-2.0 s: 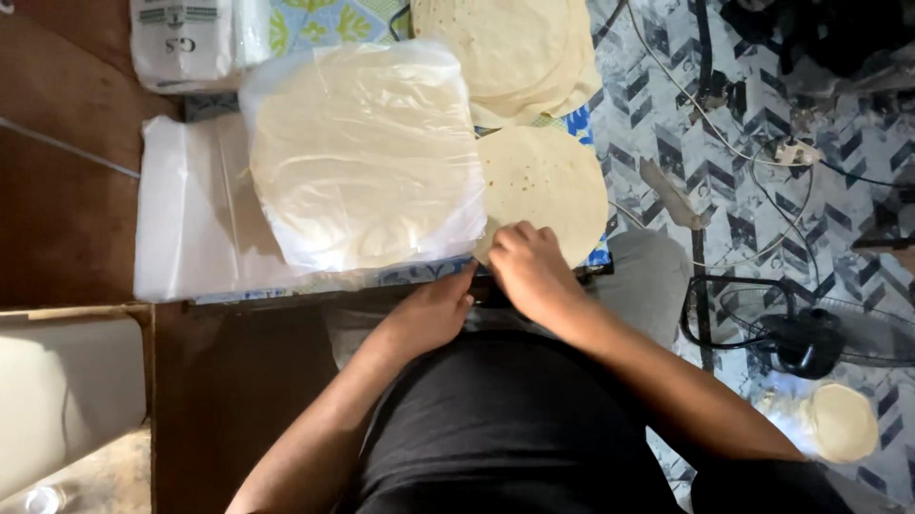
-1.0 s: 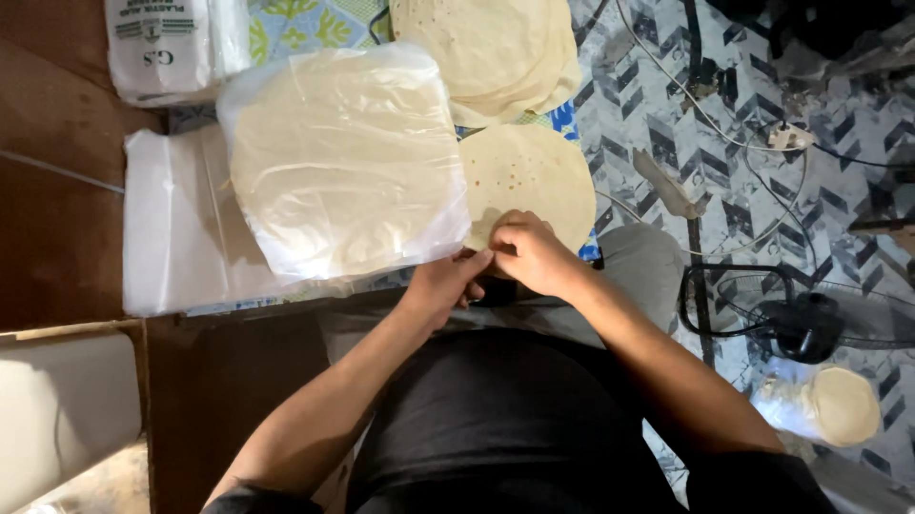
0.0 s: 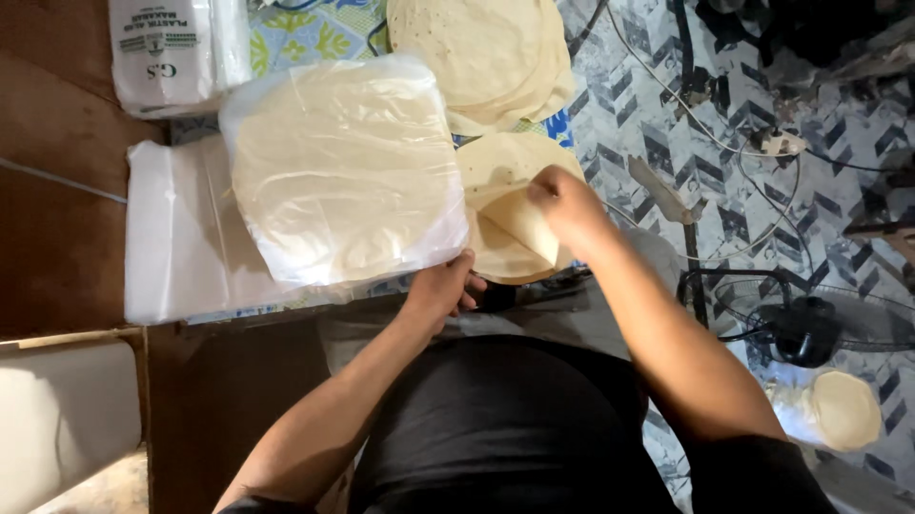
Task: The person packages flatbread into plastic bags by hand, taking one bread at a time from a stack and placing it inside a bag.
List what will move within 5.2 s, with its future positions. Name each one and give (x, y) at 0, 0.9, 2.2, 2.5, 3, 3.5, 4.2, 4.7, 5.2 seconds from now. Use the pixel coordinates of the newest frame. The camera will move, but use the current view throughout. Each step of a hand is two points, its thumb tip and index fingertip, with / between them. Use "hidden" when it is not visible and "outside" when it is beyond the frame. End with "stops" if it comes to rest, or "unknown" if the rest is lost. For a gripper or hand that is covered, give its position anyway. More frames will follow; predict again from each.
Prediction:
thin round flatbread with small specks: (518, 200) (634, 147) hidden hidden hidden hidden hidden hidden (524, 122)
round flatbread with one orange spot: hidden hidden (533, 200) (534, 200) (530, 199) (531, 200) (531, 196) (566, 218) (723, 170)
left hand: (469, 252)/(477, 277) (502, 246)/(526, 257) (507, 288)/(498, 260) (511, 287)/(505, 281) (512, 297)/(491, 273) (509, 293)/(495, 274) (521, 253)/(519, 249) (553, 174)/(552, 173) (442, 60)/(441, 75)
right hand: (531, 190)/(531, 188) (752, 98)/(759, 63) (515, 287)/(511, 276) (513, 281)/(507, 270) (518, 295)/(510, 283) (516, 294)/(514, 283) (539, 243)/(532, 240) (616, 204)/(598, 208) (842, 198)/(804, 179)

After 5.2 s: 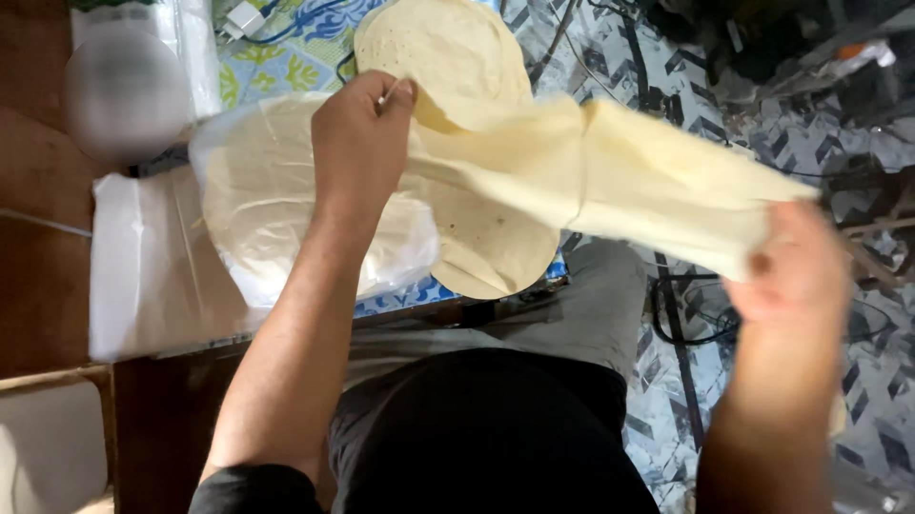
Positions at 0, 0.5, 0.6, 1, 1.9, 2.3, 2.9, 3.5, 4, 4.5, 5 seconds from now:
thin round flatbread with small specks: (479, 150) (315, 303) stops
round flatbread with one orange spot: (672, 186) (697, 252) (612, 247) (373, 259) (289, 210) stops
clear plastic sheet: hidden hidden hidden hidden hidden (181, 263) (141, 265) outside (217, 279) (247, 157) (282, 185)
clear plastic sheet: hidden hidden hidden hidden hidden hidden hidden hidden hidden (165, 451) (286, 361)
left hand: (406, 91)/(406, 105) (487, 200)/(516, 197) (409, 204)/(486, 213) (254, 285)/(255, 215) (233, 272)/(210, 267) (201, 277)/(199, 277) (161, 265)/(159, 265) (60, 263)/(76, 257) (223, 247)/(224, 262) (68, 353)/(161, 343) (251, 233)/(263, 245)
right hand: (783, 207)/(749, 190) (801, 219)/(739, 178) (736, 231)/(704, 171) (502, 178)/(467, 154) (400, 220)/(395, 188) unknown

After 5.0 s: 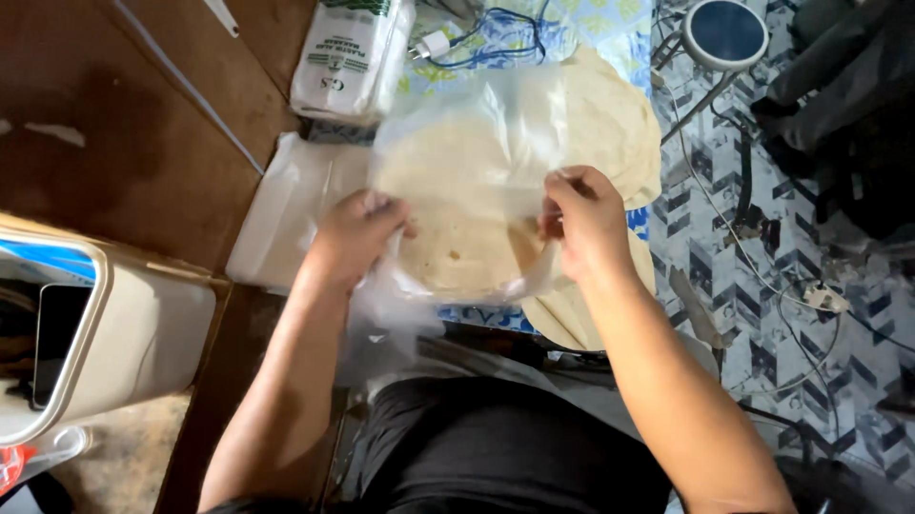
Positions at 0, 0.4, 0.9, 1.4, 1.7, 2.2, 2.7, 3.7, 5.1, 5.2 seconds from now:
thin round flatbread with small specks: (569, 307) (569, 307) (569, 307) (605, 264) (605, 250) (699, 275) (605, 359) (466, 205) (474, 209) (474, 209)
clear plastic sheet: (469, 178) (468, 197) (480, 199) (480, 199) (480, 199) (480, 199) (480, 199) hidden hidden hidden
clear plastic sheet: (383, 326) (380, 368) (363, 388) (405, 391) (436, 392) (500, 396) (457, 413) (351, 317) (469, 202) (469, 199)
left hand: (403, 207)/(404, 220) (396, 256)/(400, 275) (400, 326)/(392, 328) (521, 367)/(490, 381) (519, 374)/(482, 373) (540, 357)/(553, 288) (483, 345)/(506, 360) (417, 212)/(378, 159) (399, 140)/(393, 139) (396, 131)/(390, 130)
right hand: (549, 176)/(556, 174) (540, 239)/(547, 236) (551, 296)/(558, 288) (554, 299)/(578, 292) (586, 272)/(578, 259) (714, 246)/(704, 169) (677, 349)/(661, 303) (546, 204)/(551, 192) (553, 192)/(576, 174) (551, 187)/(569, 175)

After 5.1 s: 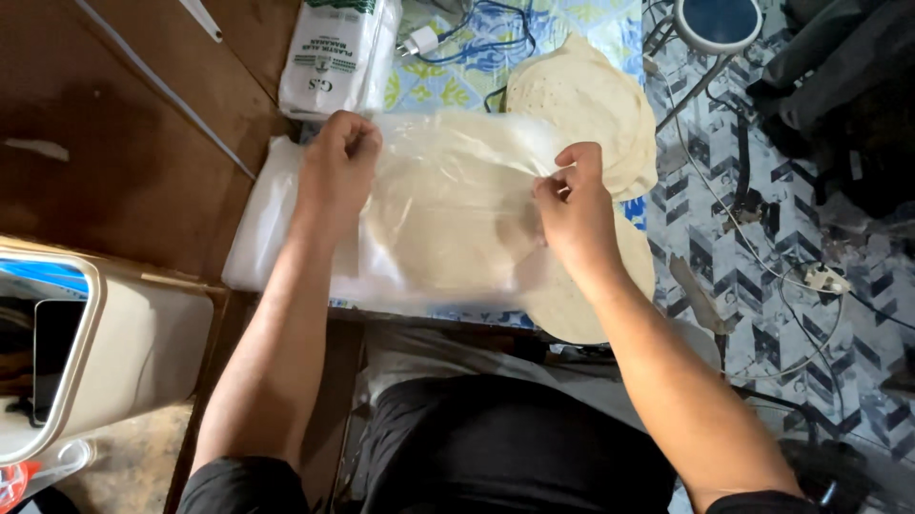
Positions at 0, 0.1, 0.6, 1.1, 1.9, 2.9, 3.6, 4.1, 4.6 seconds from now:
round flatbread with dark brown spots: (575, 300) (575, 300) (575, 300) (594, 262) (588, 252) (554, 247) (445, 199) (442, 207) (442, 207)
clear plastic sheet: (450, 200) (450, 196) (465, 202) (469, 181) (469, 181) (469, 181) hidden hidden hidden
left hand: (380, 139)/(374, 138) (377, 130)/(370, 129) (374, 129)/(385, 141) (335, 198)/(351, 210) (542, 361)/(549, 326) (458, 252)/(459, 199) (396, 229)/(332, 181) unknown
right hand: (539, 184)/(561, 165) (537, 179)/(554, 166) (557, 186)/(556, 187) (521, 321)/(532, 315) (613, 244)/(629, 239) (690, 222)/(665, 174) (533, 198)/(559, 172) (437, 326)/(389, 360) (485, 327)/(448, 356)

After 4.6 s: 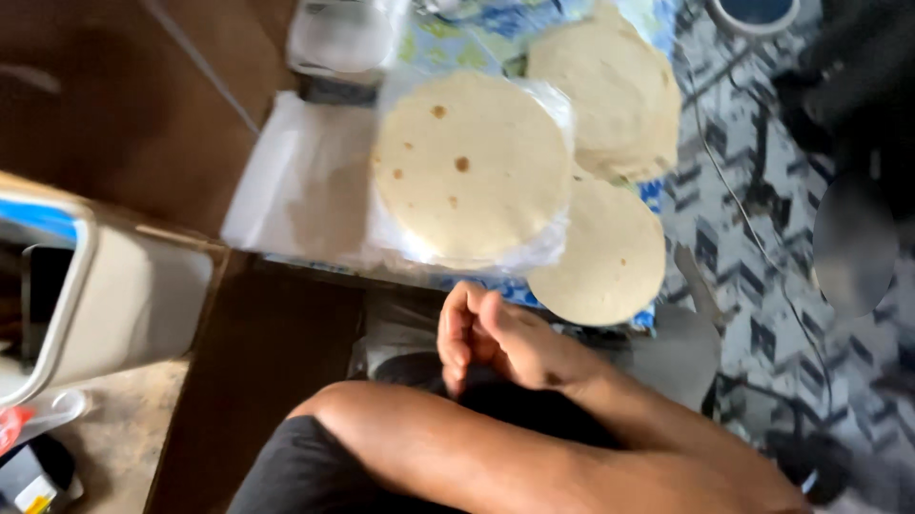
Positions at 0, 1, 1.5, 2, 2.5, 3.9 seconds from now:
clear plastic sheet: hidden (285, 163) (391, 132) (429, 132) (454, 184) (450, 177)
clear plastic sheet: hidden hidden hidden (187, 145) (330, 291) (329, 232)
right hand: (487, 307)/(447, 336) (556, 368)/(546, 366) (454, 214)/(455, 221) (565, 170)/(584, 154) (558, 142)/(556, 136) (540, 119)/(551, 87)

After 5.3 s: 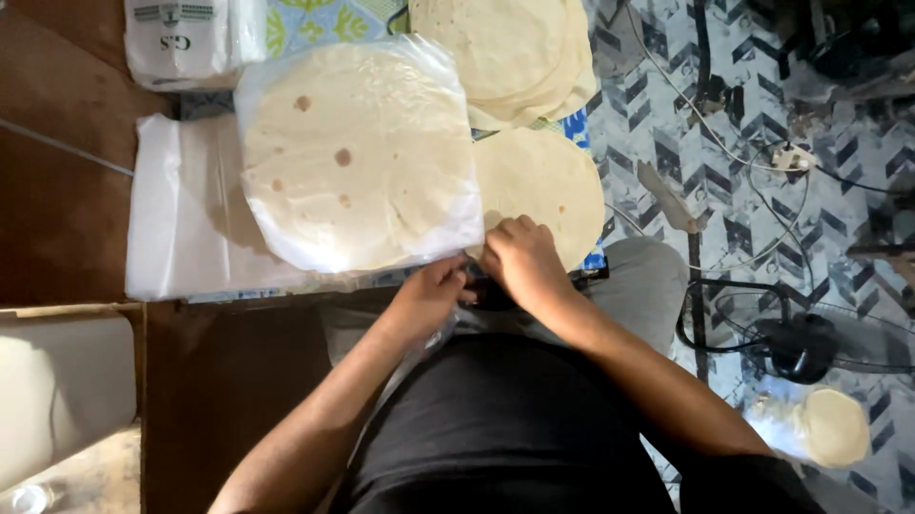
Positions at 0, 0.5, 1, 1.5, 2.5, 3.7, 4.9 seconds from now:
round flatbread with faint spots: (540, 193) (548, 192) (548, 209) (546, 206) (570, 201) (314, 101) (311, 125)
clear plastic sheet: (432, 337) (454, 325) (460, 334) (463, 327) (455, 325) (244, 317) (376, 266)
left hand: (462, 274)/(465, 263) (479, 269)/(487, 255) (525, 273)/(517, 278) (527, 283)/(523, 263) (504, 247)/(497, 256) (247, 165)/(233, 111) (320, 219)/(318, 193)
right hand: (484, 252)/(492, 248) (511, 248)/(519, 245) (523, 290)/(527, 286) (524, 282)/(527, 279) (619, 176)/(620, 171) (468, 75)/(460, 22) (420, 190)/(405, 187)

